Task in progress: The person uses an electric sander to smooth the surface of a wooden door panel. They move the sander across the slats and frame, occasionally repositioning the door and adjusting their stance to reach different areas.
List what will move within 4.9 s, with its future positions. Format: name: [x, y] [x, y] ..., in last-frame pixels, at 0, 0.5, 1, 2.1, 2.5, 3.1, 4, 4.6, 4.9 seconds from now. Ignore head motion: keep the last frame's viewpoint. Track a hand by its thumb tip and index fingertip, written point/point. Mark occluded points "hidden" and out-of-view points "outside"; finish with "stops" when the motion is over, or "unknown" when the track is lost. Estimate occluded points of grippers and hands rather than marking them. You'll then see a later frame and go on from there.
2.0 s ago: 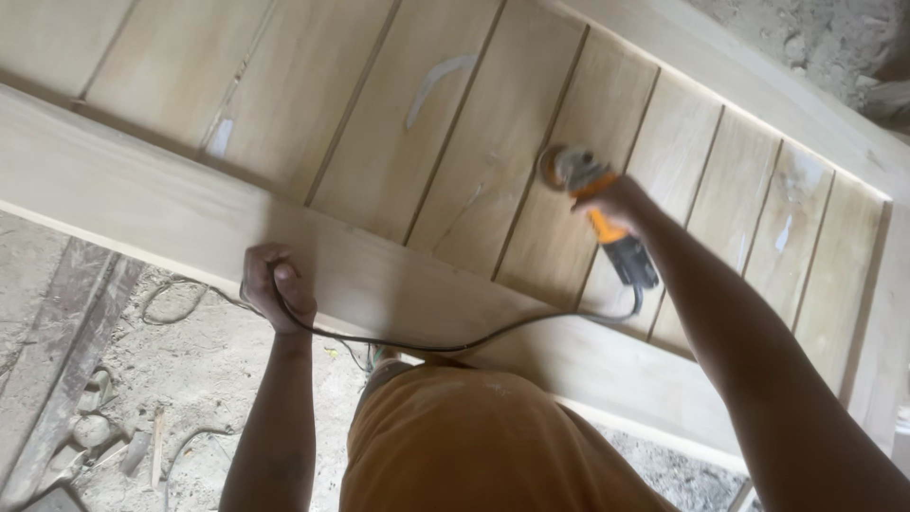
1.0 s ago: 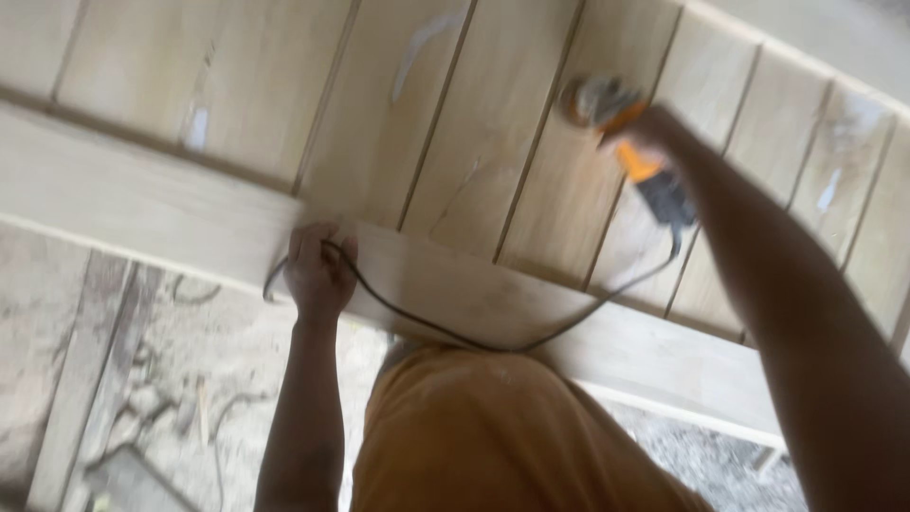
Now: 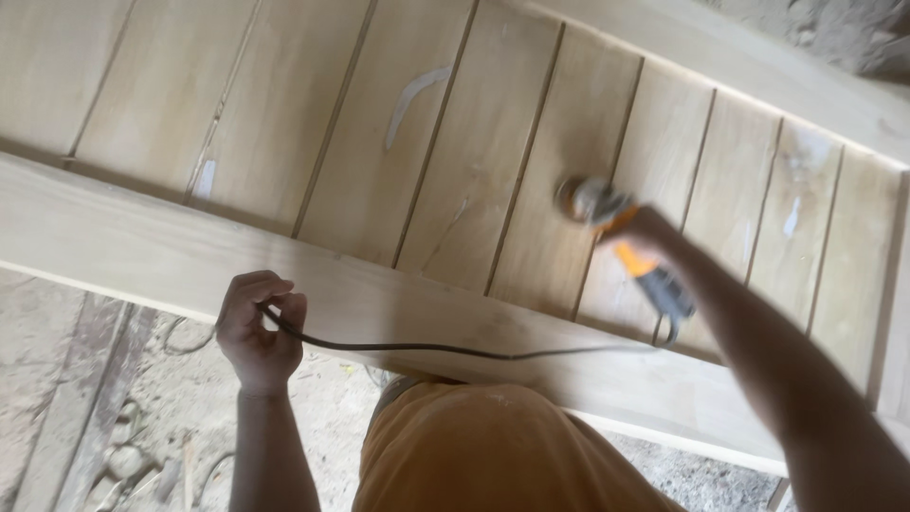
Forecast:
orange and black electric sander: [627, 245] [623, 192] [634, 118] [642, 131] [646, 151] [612, 216] [655, 213] [549, 323] [542, 254]
black power cord: [455, 350] [480, 351] [480, 299] [477, 266] [469, 288] [458, 349] [462, 339] [312, 454] [340, 458]
left hand: [299, 290]/[287, 286] [320, 276]/[310, 279] [316, 277]/[311, 279] [317, 275]/[311, 274] [284, 290]/[295, 283] [294, 280]/[294, 280] [281, 304]/[267, 299] [207, 395]/[186, 396] [171, 405]/[170, 413]
right hand: [602, 249]/[615, 241] [597, 195]/[611, 186] [607, 115]/[618, 109] [617, 137]/[628, 126] [620, 148]/[635, 143] [587, 221]/[592, 207] [629, 207]/[639, 204] [522, 327]/[543, 312] [513, 256]/[530, 242]

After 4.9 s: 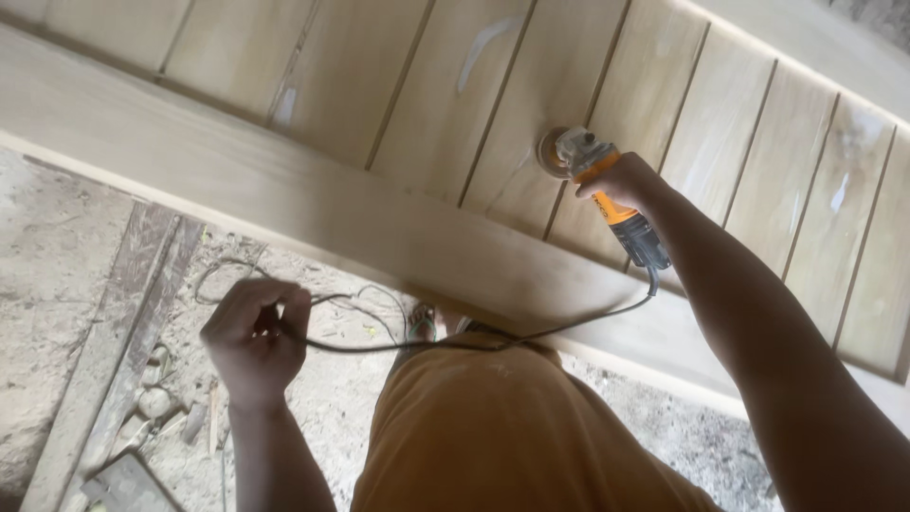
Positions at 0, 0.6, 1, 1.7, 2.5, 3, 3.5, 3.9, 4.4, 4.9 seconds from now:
orange and black electric sander: [609, 196] [662, 24] outside [534, 169] [571, 128] [612, 20] [621, 104] [565, 228] [606, 185] [624, 152]
black power cord: [441, 344] [546, 197] [547, 159] [349, 237] [387, 257] [470, 154] [417, 178] [362, 243] [408, 260] [425, 239]
left hand: [294, 278]/[293, 286] [408, 210]/[395, 200] [427, 202]/[401, 189] [115, 127]/[109, 122] [247, 166]/[233, 141] [294, 139]/[285, 114] [233, 131]/[200, 79] [232, 134]/[207, 95] [275, 136]/[247, 126] [288, 145]/[276, 126]
right hand: [581, 196]/[595, 186] [635, 22]/[656, 16] outside [506, 172]/[524, 159] [545, 127]/[565, 120] [584, 21]/[602, 11] [595, 100]/[611, 97] [539, 231]/[553, 220] [580, 183]/[593, 181] [596, 149]/[609, 145]

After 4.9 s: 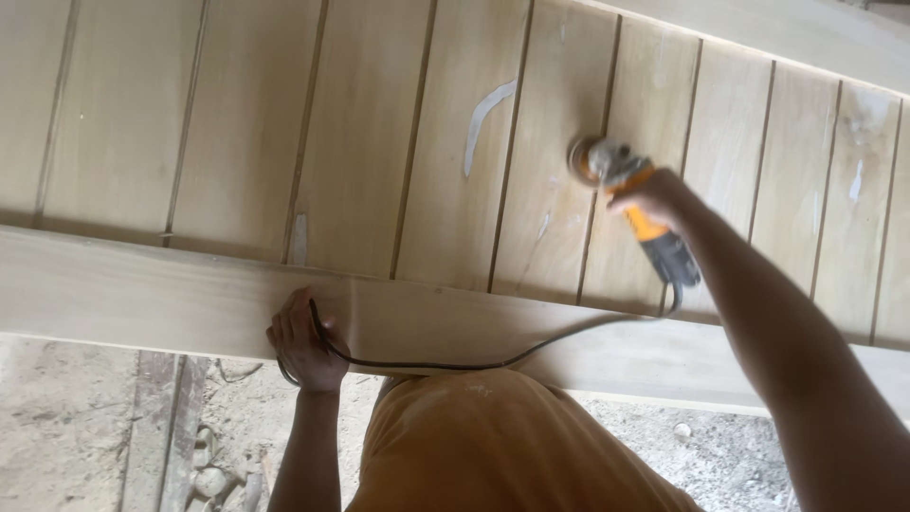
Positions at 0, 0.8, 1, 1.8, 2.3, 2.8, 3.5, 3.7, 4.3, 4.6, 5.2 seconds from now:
orange and black electric sander: [638, 210] [611, 312] [624, 274] [590, 296] [598, 122] [636, 76] [603, 275] [550, 309] [540, 163] [556, 96] [553, 153]
black power cord: [476, 367] [445, 409] [446, 410] [425, 396] [456, 331] [482, 265] [423, 409] [368, 441] [362, 357] [387, 273] [376, 307]
left hand: [327, 312]/[308, 288] [321, 328]/[307, 299] [327, 334]/[314, 309] [247, 326]/[266, 294] [278, 300]/[285, 281] [285, 303]/[292, 284] [229, 346]/[244, 308] [135, 395]/[121, 357] [130, 352]/[102, 326] [189, 327]/[162, 309] [118, 333]/[100, 314]
right hand: [610, 213]/[621, 202] [589, 314]/[597, 298] [600, 280]/[611, 278] [565, 300]/[577, 287] [567, 121]/[584, 112] [609, 69]/[621, 59] [575, 272]/[584, 263] [522, 316]/[536, 300] [510, 166]/[527, 156] [528, 94]/[541, 84] [524, 152]/[536, 146]

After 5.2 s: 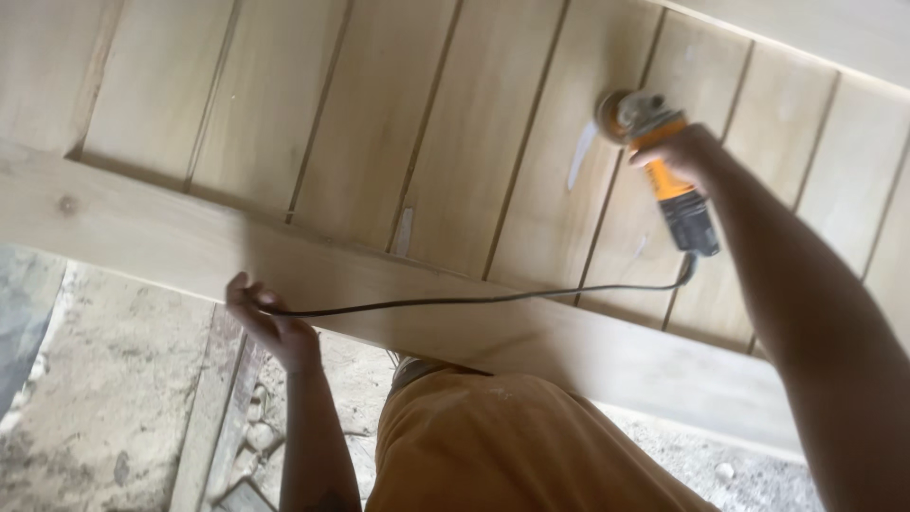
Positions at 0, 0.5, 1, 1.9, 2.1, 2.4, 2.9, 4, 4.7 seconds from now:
orange and black electric sander: [664, 171] [586, 325] [574, 226] [631, 40] [651, 54] [621, 148] [560, 296] [656, 67] [617, 173]
black power cord: [476, 300] [378, 356] [371, 365] [454, 204] [450, 224] [424, 290] [386, 367] [465, 238] [425, 252]
left hand: [263, 292]/[247, 273] [229, 252]/[207, 227] [234, 254]/[221, 240] [267, 238]/[245, 227] [236, 243]/[245, 249] [171, 282]/[226, 288] [157, 286]/[220, 288] [207, 277]/[223, 291] [250, 253]/[254, 264]
right hand: [634, 167]/[646, 161] [557, 319]/[573, 308] [543, 226]/[557, 214] [590, 38]/[606, 17] [620, 50]/[632, 31] [589, 142]/[600, 134] [532, 302]/[547, 280] [625, 63]/[645, 53] [584, 174]/[594, 169]

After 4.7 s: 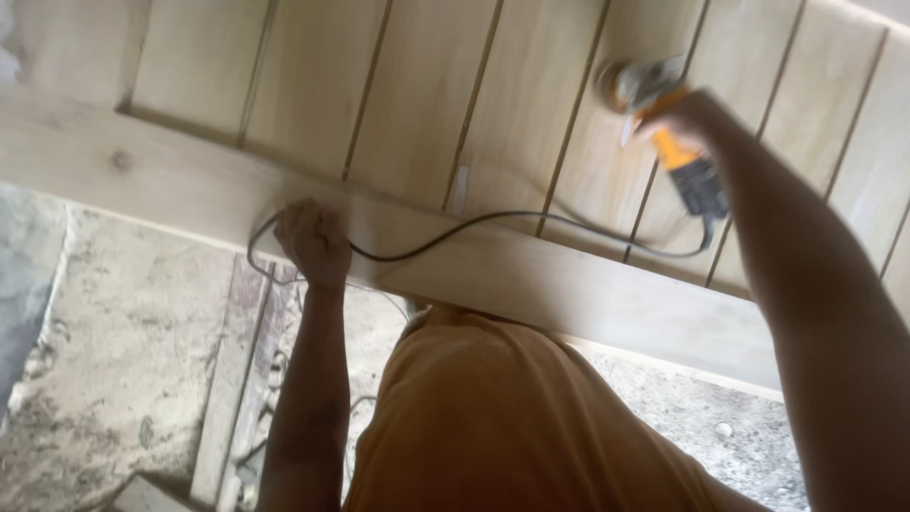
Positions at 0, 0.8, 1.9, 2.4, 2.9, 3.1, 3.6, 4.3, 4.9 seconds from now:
orange and black electric sander: [670, 139] [667, 107] [692, 155] [704, 77] [560, 266] [548, 268] [597, 102] outside [510, 175]
black power cord: [491, 216] [495, 255] [533, 338] [505, 251] [358, 331] [322, 327] [367, 279] [394, 214] [312, 266]
left hand: [325, 218]/[326, 229] [336, 219]/[333, 231] [354, 283]/[344, 312] [257, 286]/[281, 309] [74, 234]/[107, 253] [86, 214]/[109, 236] [217, 182]/[211, 181] [237, 178]/[225, 184] [22, 206]/[65, 230]
right hand: [637, 141]/[644, 136] [639, 108]/[651, 96] [662, 151]/[682, 146] [660, 79]/[673, 67] [535, 264]/[548, 252] [527, 267]/[526, 252] [566, 93]/[592, 91] outside [478, 173]/[499, 160]

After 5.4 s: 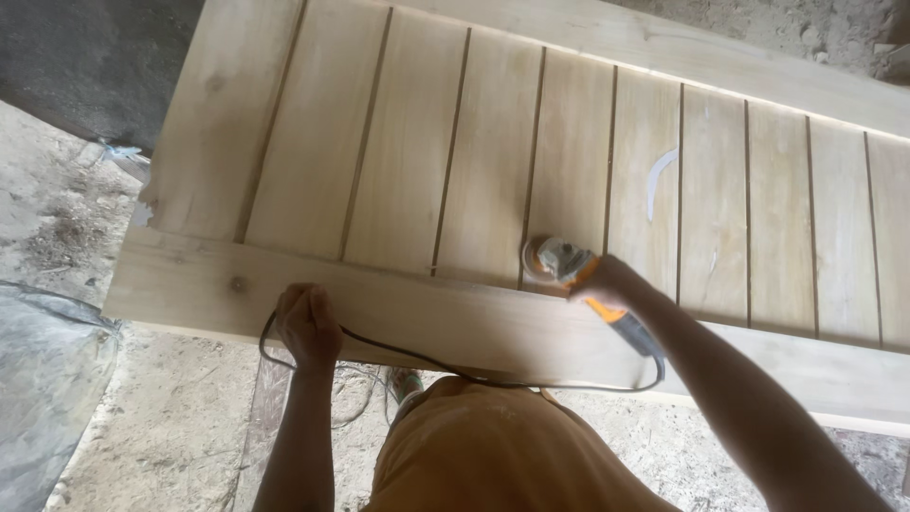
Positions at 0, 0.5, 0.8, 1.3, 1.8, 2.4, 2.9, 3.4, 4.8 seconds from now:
orange and black electric sander: [596, 296] [602, 139] [608, 93] [612, 213] [609, 177] [608, 118] [599, 181] [593, 288] [609, 269]
black power cord: [462, 373] [493, 304] [496, 252] [473, 301] [478, 315] [492, 301] [473, 310] [439, 358] [458, 357]
left hand: [313, 287]/[325, 302] [341, 267]/[343, 280] [347, 265]/[344, 281] [296, 306]/[310, 324] [316, 291]/[332, 301] [328, 275]/[333, 291] [305, 304]/[315, 323] [203, 307]/[240, 315] [293, 284]/[315, 298]
right hand: [570, 302]/[580, 286] [578, 142]/[591, 130] [587, 97]/[598, 88] [589, 214]/[597, 209] [580, 179]/[589, 170] [582, 113]/[594, 103] [575, 185]/[582, 177] [566, 291]/[578, 280] [591, 276]/[583, 269]

